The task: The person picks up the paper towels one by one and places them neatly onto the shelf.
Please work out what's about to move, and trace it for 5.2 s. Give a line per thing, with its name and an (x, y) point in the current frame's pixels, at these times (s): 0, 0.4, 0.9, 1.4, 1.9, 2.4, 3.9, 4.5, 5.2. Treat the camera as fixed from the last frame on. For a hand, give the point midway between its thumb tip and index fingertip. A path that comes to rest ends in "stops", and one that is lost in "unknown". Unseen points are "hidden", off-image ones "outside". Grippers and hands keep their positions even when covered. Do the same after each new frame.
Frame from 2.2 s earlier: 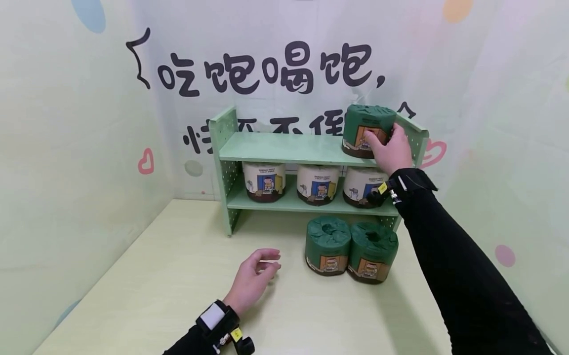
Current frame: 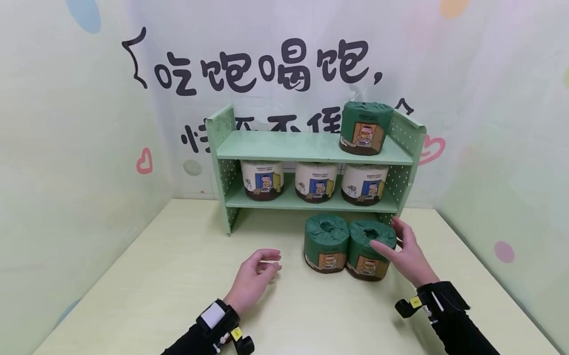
green-wrapped paper roll: (371, 250) (371, 251) (371, 251) (371, 251) (373, 253) (378, 250) (388, 238) (378, 211) (344, 160)
right hand: (375, 229) (372, 239) (370, 242) (371, 242) (372, 243) (378, 240) (390, 225) (379, 195) (343, 140)

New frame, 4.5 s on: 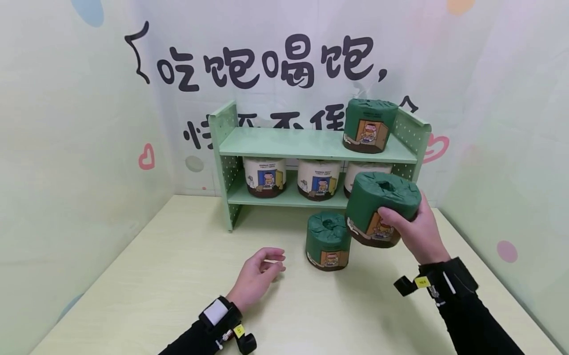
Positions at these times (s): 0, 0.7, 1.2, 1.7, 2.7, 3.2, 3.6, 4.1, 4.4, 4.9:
green-wrapped paper roll: (381, 210) (349, 158) (331, 143) (321, 139) (313, 128) stops
right hand: (383, 194) (348, 138) (330, 127) (324, 125) (316, 111) unknown

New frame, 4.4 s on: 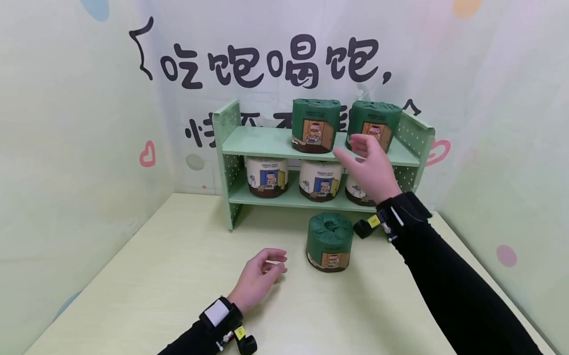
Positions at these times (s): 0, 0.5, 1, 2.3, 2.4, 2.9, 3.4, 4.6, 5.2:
right hand: (337, 143) (343, 184) (340, 208) (330, 233) (330, 234) (330, 234) (329, 235) (327, 233) (326, 221)

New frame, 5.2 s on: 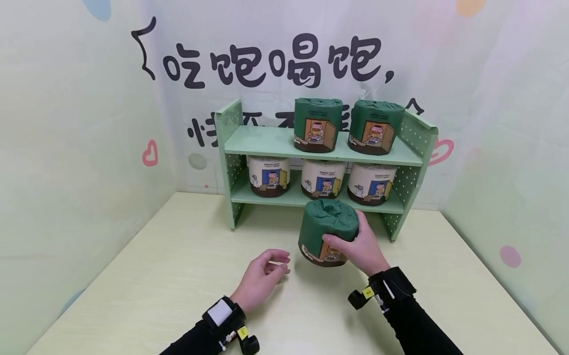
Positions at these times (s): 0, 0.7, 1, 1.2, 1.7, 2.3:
green-wrapped paper roll: (327, 233) (310, 191) (299, 167) (291, 156) (275, 137) (267, 132)
right hand: (328, 220) (309, 176) (299, 150) (293, 141) (279, 118) (271, 113)

